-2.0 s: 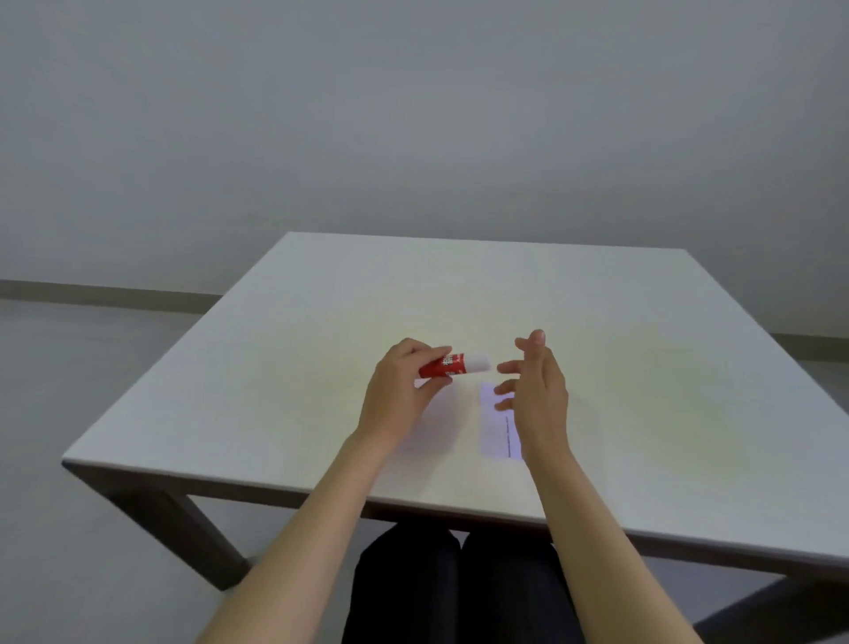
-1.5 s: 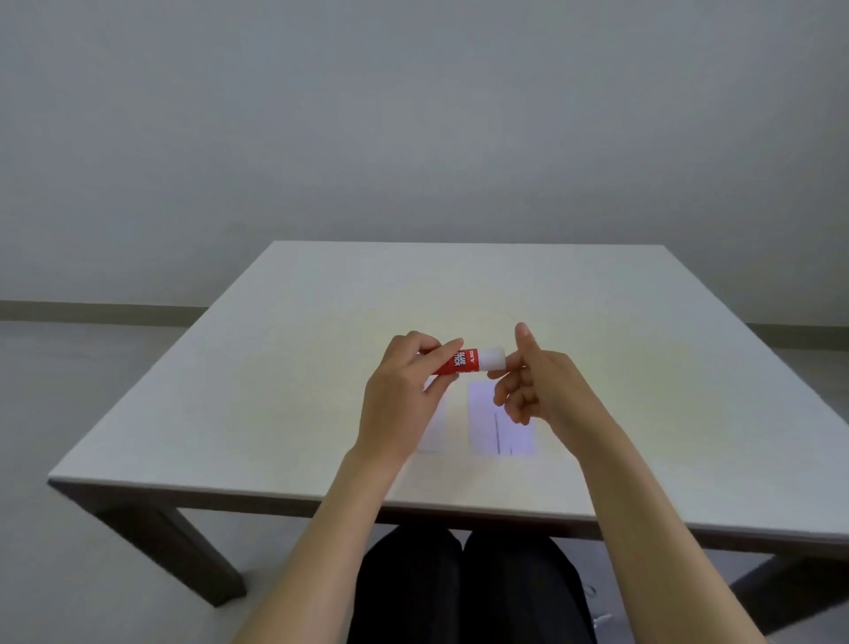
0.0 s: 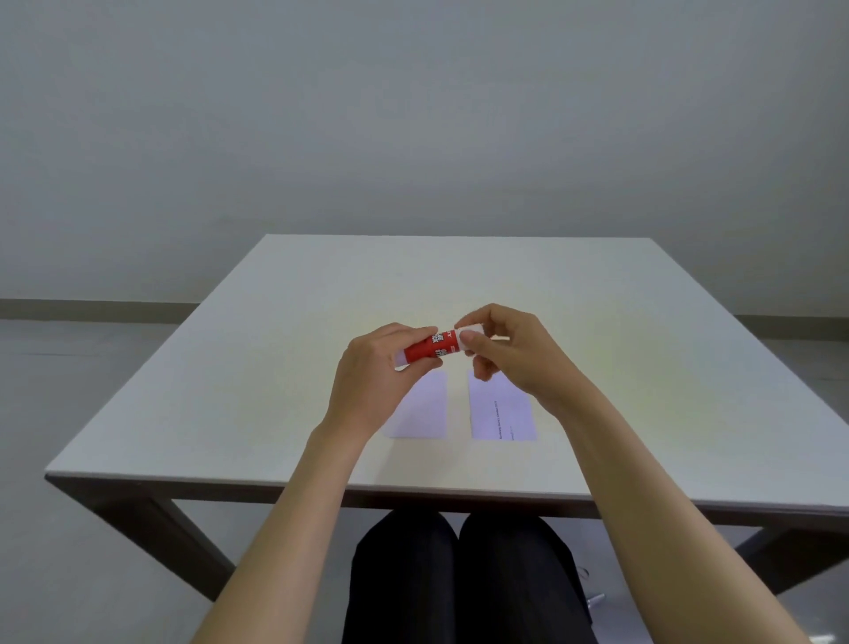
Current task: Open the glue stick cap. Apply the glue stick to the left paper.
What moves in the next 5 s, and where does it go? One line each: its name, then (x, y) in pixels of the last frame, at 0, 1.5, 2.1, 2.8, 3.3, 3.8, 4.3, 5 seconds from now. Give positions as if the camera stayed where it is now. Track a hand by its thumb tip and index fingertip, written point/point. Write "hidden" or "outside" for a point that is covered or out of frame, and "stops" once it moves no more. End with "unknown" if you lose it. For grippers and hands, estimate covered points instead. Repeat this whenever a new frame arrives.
red glue stick: (431, 347) (409, 337) (425, 338) (432, 336) (414, 331) (414, 336) (423, 338) (428, 344)
white glue stick cap: (471, 336) (531, 346) stops
left hand: (438, 360)/(435, 328) (416, 328)/(414, 327) (436, 329)/(431, 321) (439, 328)/(438, 323) (415, 321)/(416, 315) (419, 329)/(419, 319) (428, 330)/(428, 325) (435, 338)/(434, 327)
right hand: (465, 330)/(459, 335) (437, 359)/(438, 342) (468, 337)/(444, 370) (470, 328)/(455, 376) (448, 348)/(437, 343) (448, 339)/(438, 352) (455, 347)/(444, 351) (466, 340)/(448, 372)

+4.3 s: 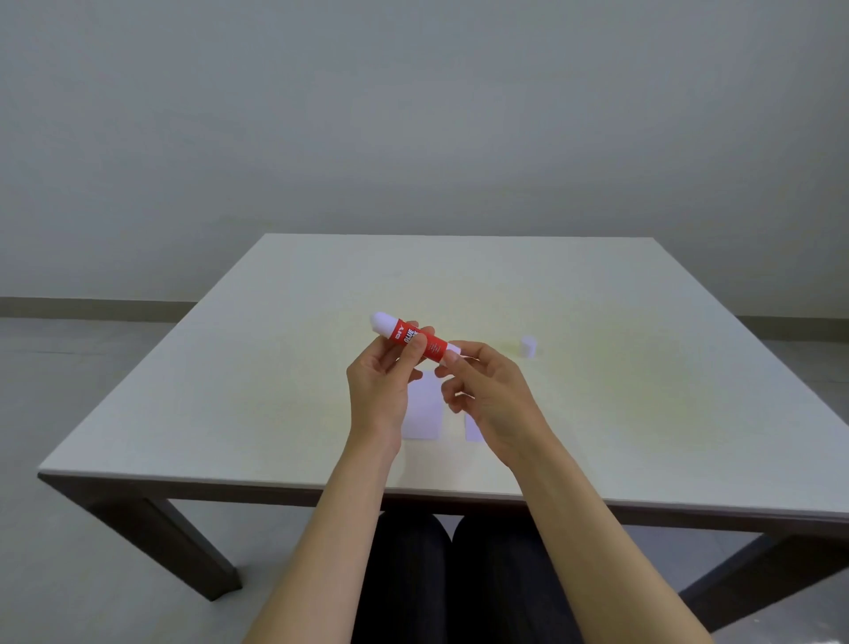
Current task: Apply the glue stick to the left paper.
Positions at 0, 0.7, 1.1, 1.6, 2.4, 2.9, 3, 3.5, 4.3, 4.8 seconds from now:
red glue stick: (415, 339) (421, 345) (417, 342) (484, 345) (418, 375) (421, 379) (430, 365) (417, 391) (445, 376) (451, 402)
left hand: (420, 330)/(421, 325) (427, 338)/(426, 328) (423, 341)/(427, 335) (375, 397)/(374, 355) (393, 419)/(398, 366) (393, 425)/(397, 365) stops
right hand: (448, 348)/(438, 352) (459, 340)/(441, 373) (431, 345)/(412, 359) (487, 339)/(477, 341) (407, 371)/(403, 369) (407, 383)/(405, 386) (420, 369)/(416, 374) (406, 395)/(403, 399) (436, 379)/(429, 387) (442, 403)/(435, 410)

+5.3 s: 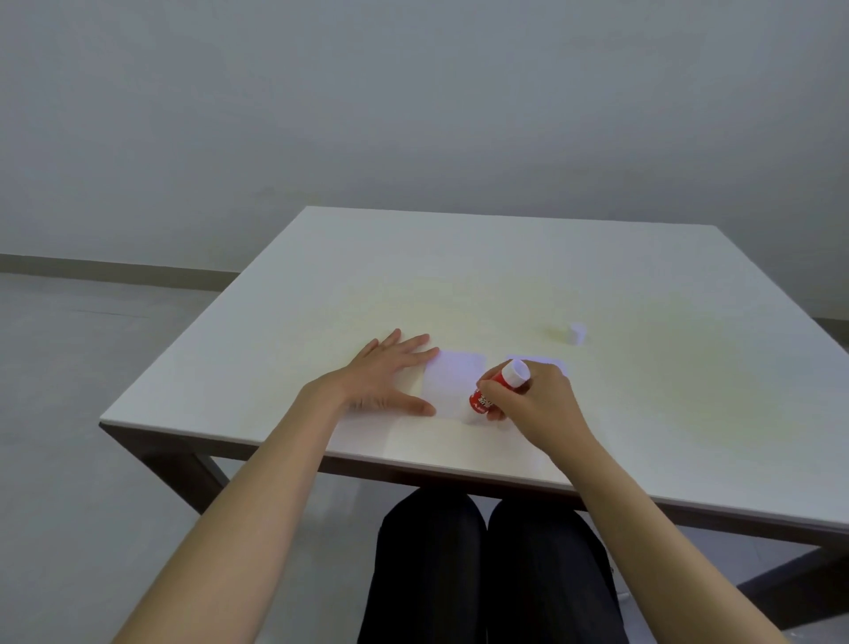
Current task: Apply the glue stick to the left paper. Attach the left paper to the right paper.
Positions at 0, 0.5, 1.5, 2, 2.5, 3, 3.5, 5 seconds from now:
red glue stick: (497, 386) (459, 353) (492, 365) (513, 345) (483, 336) (406, 293) (411, 306) (411, 303)
blank white paper slip: (452, 385) (452, 385) (452, 385) (452, 385) (452, 385) (452, 385) (448, 377) (547, 314)
left hand: (434, 409)/(438, 345) (434, 409)/(440, 344) (434, 409)/(438, 344) (438, 371)/(426, 320) (482, 337)/(480, 327) (412, 284)/(411, 289) (415, 299)/(409, 301) (510, 335)/(514, 342)
right hand: (487, 388)/(482, 399) (450, 354)/(443, 361) (482, 363)/(478, 370) (520, 343)/(513, 342) (491, 336)/(472, 338) (468, 387)/(462, 384) (432, 413)/(446, 402) (577, 336)/(567, 348)

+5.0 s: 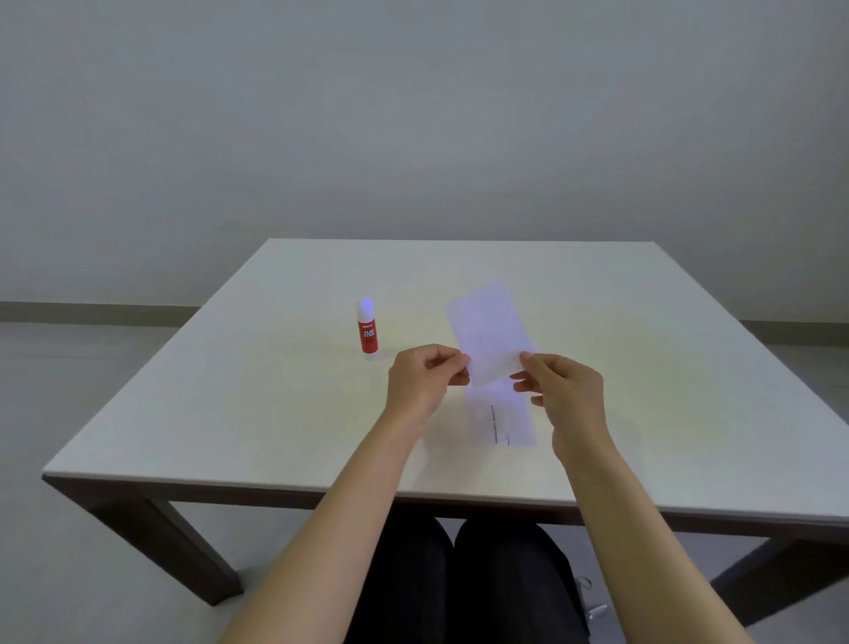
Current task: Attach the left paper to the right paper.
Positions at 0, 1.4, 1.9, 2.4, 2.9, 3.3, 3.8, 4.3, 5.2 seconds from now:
blank white paper slip: (491, 335) (502, 402) (503, 407) (502, 410) (500, 410) (496, 410) (487, 410) (482, 411) (467, 409)
left hand: (464, 356)/(467, 362) (467, 413)/(465, 418) (470, 418)/(468, 423) (475, 412)/(488, 375) (475, 403)/(453, 356) (478, 404)/(436, 349) (480, 408)/(437, 348) (451, 412)/(430, 356) (446, 405)/(418, 354)
right hand: (524, 353)/(515, 365) (532, 411)/(534, 422) (534, 419)/(535, 424) (534, 417)/(526, 405) (528, 415)/(531, 391) (519, 413)/(518, 385) (496, 409)/(489, 383) (524, 396)/(522, 388) (490, 404)/(499, 383)

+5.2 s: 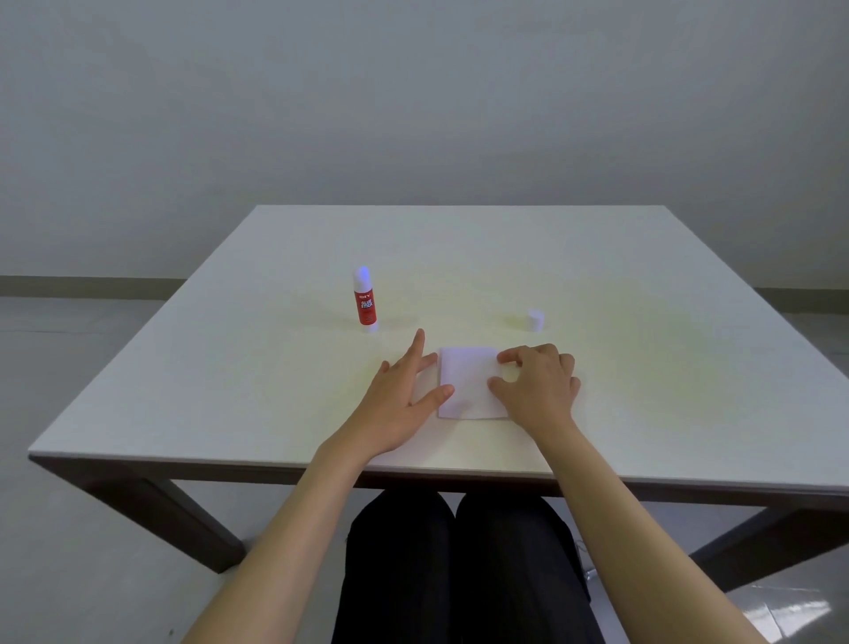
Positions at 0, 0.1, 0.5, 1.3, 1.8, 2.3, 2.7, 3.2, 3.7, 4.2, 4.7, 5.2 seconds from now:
left hand: (449, 378)/(419, 325) (449, 377)/(419, 325) (436, 381)/(412, 325) (444, 409)/(444, 346) (444, 410)/(444, 346) (443, 411)/(444, 346) (443, 410)/(443, 347) (444, 411)/(445, 347) (447, 418)/(444, 345) (446, 417)/(444, 346) (445, 418)/(444, 345) (365, 309)/(327, 291)
right hand: (495, 377)/(503, 354) (493, 377)/(505, 349) (482, 378)/(496, 347) (460, 406)/(459, 361) (435, 444)/(442, 376) (439, 462)/(458, 381) (465, 496)/(474, 408) (440, 399)/(456, 349) (451, 397)/(468, 343) (439, 405)/(460, 350) (419, 425)/(432, 358) (432, 418)/(436, 357)

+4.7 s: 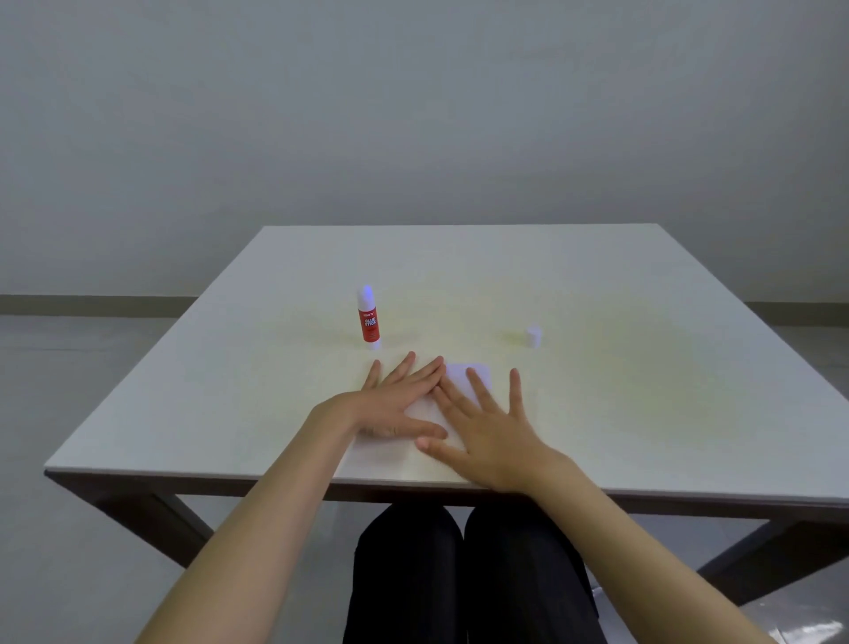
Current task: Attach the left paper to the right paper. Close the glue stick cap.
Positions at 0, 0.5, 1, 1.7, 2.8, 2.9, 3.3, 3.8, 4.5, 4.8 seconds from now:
red glue stick: (369, 319) (369, 319) (399, 323) (455, 314) (470, 302) (462, 299) (456, 313) (464, 316) (448, 328) (445, 338)
left hand: (447, 432)/(445, 361) (369, 327)/(333, 310) (409, 326)/(403, 328) (461, 317)/(464, 303) (478, 296)/(475, 295) (473, 296)/(470, 295) (463, 309)/(462, 309) (470, 312)/(470, 314) (460, 330)/(460, 312) (454, 343)/(459, 306)
right hand: (422, 439)/(434, 373) (434, 432)/(437, 373) (451, 382)/(456, 338) (482, 316)/(458, 353) (523, 297)/(477, 348) (499, 305)/(478, 340) (499, 298)/(472, 332) (485, 324)/(491, 330) (509, 342)/(526, 313) (530, 349)/(521, 329)

